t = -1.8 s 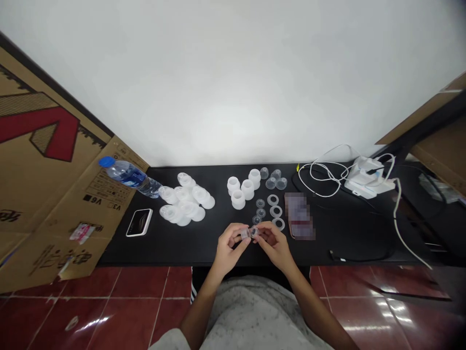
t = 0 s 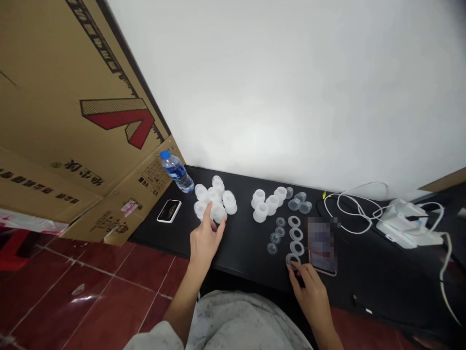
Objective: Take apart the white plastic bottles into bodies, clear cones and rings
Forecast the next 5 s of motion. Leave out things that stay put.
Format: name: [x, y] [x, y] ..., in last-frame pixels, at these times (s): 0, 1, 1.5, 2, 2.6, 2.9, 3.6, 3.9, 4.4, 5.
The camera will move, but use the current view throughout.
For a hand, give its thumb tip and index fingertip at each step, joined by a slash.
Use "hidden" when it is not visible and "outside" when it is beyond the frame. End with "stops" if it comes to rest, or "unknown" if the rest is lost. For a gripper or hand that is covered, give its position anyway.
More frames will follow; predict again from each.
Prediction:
translucent screw ring: [292, 261] [311, 254] stops
white plastic bottle body: [217, 213] [255, 254] [257, 254] [250, 252] [253, 249] [255, 249] [263, 261] [261, 264] [263, 261] [252, 250]
clear bottle cap: [218, 208] [275, 245] [277, 245] [311, 214] [313, 196] stops
translucent screw ring: hidden [267, 248] [269, 249] [260, 241] [264, 240] [266, 242] [277, 259] [277, 262] [281, 263] [305, 265]
clear cone nipple: hidden hidden hidden [265, 236] [270, 236] [272, 239] [280, 254] [284, 262] [288, 264] [309, 270]
left hand: [222, 219]/[211, 203] [262, 259]/[261, 244] [261, 260]/[263, 243] [252, 251]/[256, 237] [259, 250]/[260, 238] [260, 252]/[259, 238] [274, 271]/[271, 248] [273, 268]/[269, 261] [274, 273]/[270, 254] [253, 248]/[252, 238]
right hand: [290, 269]/[288, 263] [276, 244]/[271, 244] [279, 246]/[272, 244] [317, 218]/[315, 209] [310, 193]/[312, 193] [324, 201]/[319, 201] [277, 247]/[279, 264] [275, 258]/[276, 261] [279, 276]/[278, 246] [301, 266]/[295, 254]

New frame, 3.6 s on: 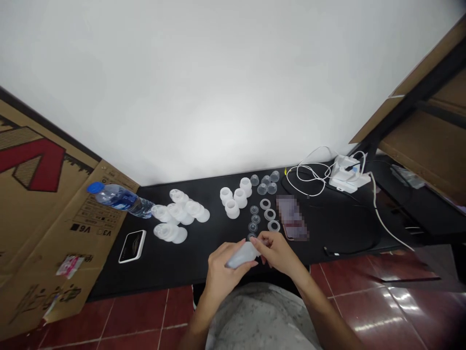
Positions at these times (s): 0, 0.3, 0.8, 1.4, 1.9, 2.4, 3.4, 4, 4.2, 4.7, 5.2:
white plastic bottle body: [241, 257] [240, 260] [241, 257] [229, 250] [222, 217] [224, 217] [224, 207] stops
translucent screw ring: [254, 248] [254, 251] [258, 251] [278, 244] [277, 256] [268, 241] [248, 239] [252, 242] [249, 242] [224, 242] [224, 243]
clear cone nipple: [256, 243] [261, 249] [264, 249] [281, 247] hidden hidden [250, 241] [253, 243] [253, 243] [273, 235] [239, 228]
left hand: [254, 261]/[246, 241] [251, 259]/[250, 253] [254, 263]/[248, 246] [230, 248]/[229, 237] [228, 219]/[218, 210] [225, 226]/[215, 217] [245, 248]/[248, 247] [251, 248]/[251, 252] [250, 248]/[247, 256] [217, 237]/[219, 238] [220, 243]/[219, 236]
right hand: [250, 238]/[258, 252] [250, 250]/[253, 251] [257, 265]/[251, 237] [274, 246]/[268, 237] [270, 252]/[268, 251] [263, 237]/[262, 235] [254, 247]/[252, 239] [257, 245]/[254, 251] [256, 249]/[249, 254] [276, 239]/[276, 233] [241, 226]/[239, 227]

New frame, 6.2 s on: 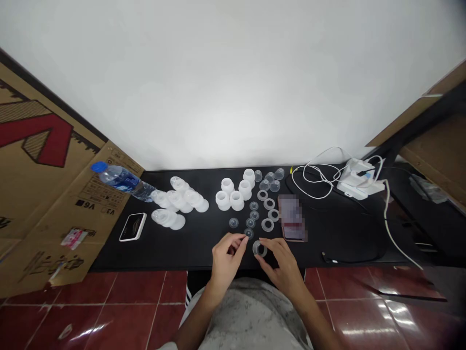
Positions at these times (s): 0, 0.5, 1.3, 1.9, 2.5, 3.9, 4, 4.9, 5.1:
clear cone nipple: [248, 232] [238, 223] [244, 215] stops
translucent screw ring: [259, 249] [257, 236] stops
white plastic bottle body: [169, 220] [169, 220] [169, 220] [169, 220] [171, 220] [232, 253] [231, 251] [229, 250] [228, 249]
clear bottle cap: hidden hidden hidden hidden [169, 215] [264, 227] [266, 231] [266, 167] [266, 171]
left hand: [247, 239]/[247, 239] [237, 228]/[239, 226] [234, 224]/[234, 218] [239, 222]/[243, 218] [182, 220]/[165, 218] [230, 244]/[243, 237] [230, 246]/[239, 235] [228, 248]/[236, 234] [231, 248]/[237, 232]
right hand: [261, 255]/[259, 243] [260, 244]/[254, 241] [261, 243]/[257, 238] [261, 242]/[256, 237] [261, 248]/[256, 243] [262, 230]/[261, 222] [263, 228]/[260, 229] [263, 166]/[270, 162] [258, 176]/[261, 185]

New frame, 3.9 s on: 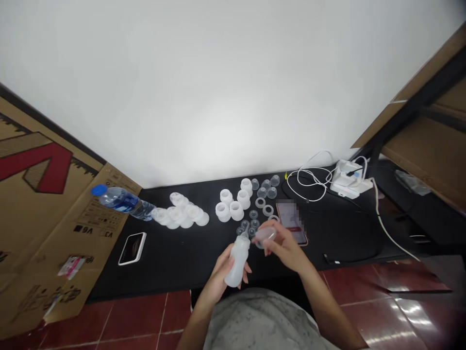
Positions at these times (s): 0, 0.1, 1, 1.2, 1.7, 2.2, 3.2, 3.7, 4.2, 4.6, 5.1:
white plastic bottle body: [236, 263] [235, 262] [233, 261] [232, 260] [232, 254] [231, 259] [217, 257] [217, 230] [220, 215] stops
clear bottle cap: [265, 234] [267, 237] [262, 174] [262, 178] stops
translucent screw ring: [242, 243] [240, 242] [239, 242] [240, 241] [244, 244] [246, 247] [278, 242] [258, 260] [256, 256] [239, 249] [237, 247]
clear cone nipple: [245, 234] [242, 234] [241, 235] [243, 234] [247, 238] [252, 242] [284, 243] [264, 262] [262, 259] [244, 252] hidden
left hand: [233, 254]/[245, 247] [233, 256]/[242, 244] [232, 259]/[238, 244] [234, 258]/[239, 241] [243, 258]/[242, 240] [236, 255]/[240, 260] [221, 262]/[224, 252] [226, 231]/[210, 222] [225, 224]/[209, 212] [237, 255]/[241, 244] [237, 254]/[240, 240]
right hand: [263, 237]/[261, 229] [264, 235]/[262, 236] [259, 174]/[265, 170] [254, 185]/[258, 193] [235, 234]/[246, 243] [240, 251]/[242, 240] [280, 238]/[276, 236] [256, 264]/[255, 255] [253, 263]/[254, 250] [242, 261]/[244, 250] [242, 253]/[238, 255]

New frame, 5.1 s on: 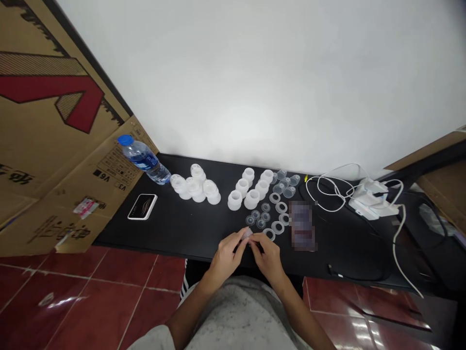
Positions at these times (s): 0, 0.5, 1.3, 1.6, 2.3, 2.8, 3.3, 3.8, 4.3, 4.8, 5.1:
translucent screw ring: [247, 234] [245, 233] [251, 242] [265, 236] [284, 247] [282, 245] stops
clear cone nipple: hidden hidden [248, 242] [249, 241] [255, 230] stops
white plastic bottle body: [212, 193] [212, 193] [212, 193] [212, 193] [212, 193] [212, 193] [212, 193] [217, 205] [248, 244] [245, 254] [246, 257]
clear bottle cap: hidden hidden hidden hidden hidden hidden hidden [217, 201] [270, 236] stops
left hand: [244, 241]/[250, 229] [244, 239]/[246, 228] [252, 248]/[244, 249] [250, 241]/[248, 239] [249, 239]/[249, 230] [254, 236]/[253, 230] [221, 210]/[217, 200] [221, 212]/[219, 201] [251, 251]/[254, 231] [253, 253]/[257, 234] [244, 244]/[257, 242]
right hand: [251, 241]/[245, 243] [252, 242]/[247, 240] [257, 242]/[254, 236] [267, 242]/[269, 235] [281, 253]/[284, 252] [278, 248]/[278, 245] [277, 247]/[278, 249] [281, 250]/[283, 251] [259, 234]/[259, 229] [270, 233]/[266, 230] [278, 232]/[268, 228]

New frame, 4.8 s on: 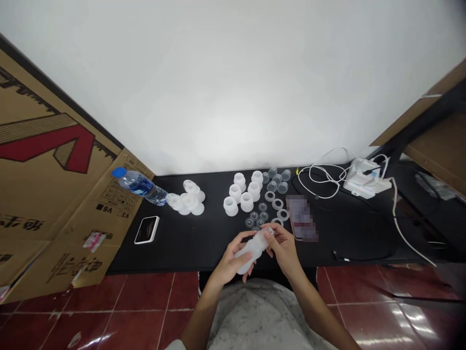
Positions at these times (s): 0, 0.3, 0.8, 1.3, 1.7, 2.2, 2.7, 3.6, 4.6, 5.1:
white plastic bottle body: [248, 256] [249, 259] [231, 243] [235, 246] [235, 245] [236, 244] [237, 244] stops
clear bottle cap: [267, 234] [268, 236] [288, 227] [293, 211] [274, 178] [264, 181] [264, 181] [259, 187] stops
left hand: [253, 254]/[256, 234] [243, 246]/[257, 242] [227, 238]/[234, 231] [233, 242]/[236, 233] [233, 242]/[235, 233] stops
right hand: [265, 231]/[262, 229] [271, 228]/[264, 227] [289, 227]/[290, 217] [289, 215]/[291, 206] [273, 181]/[270, 174] [263, 184]/[260, 179] [263, 186]/[262, 180] [258, 194]/[254, 179] [249, 196]/[257, 176] [248, 195]/[246, 168]

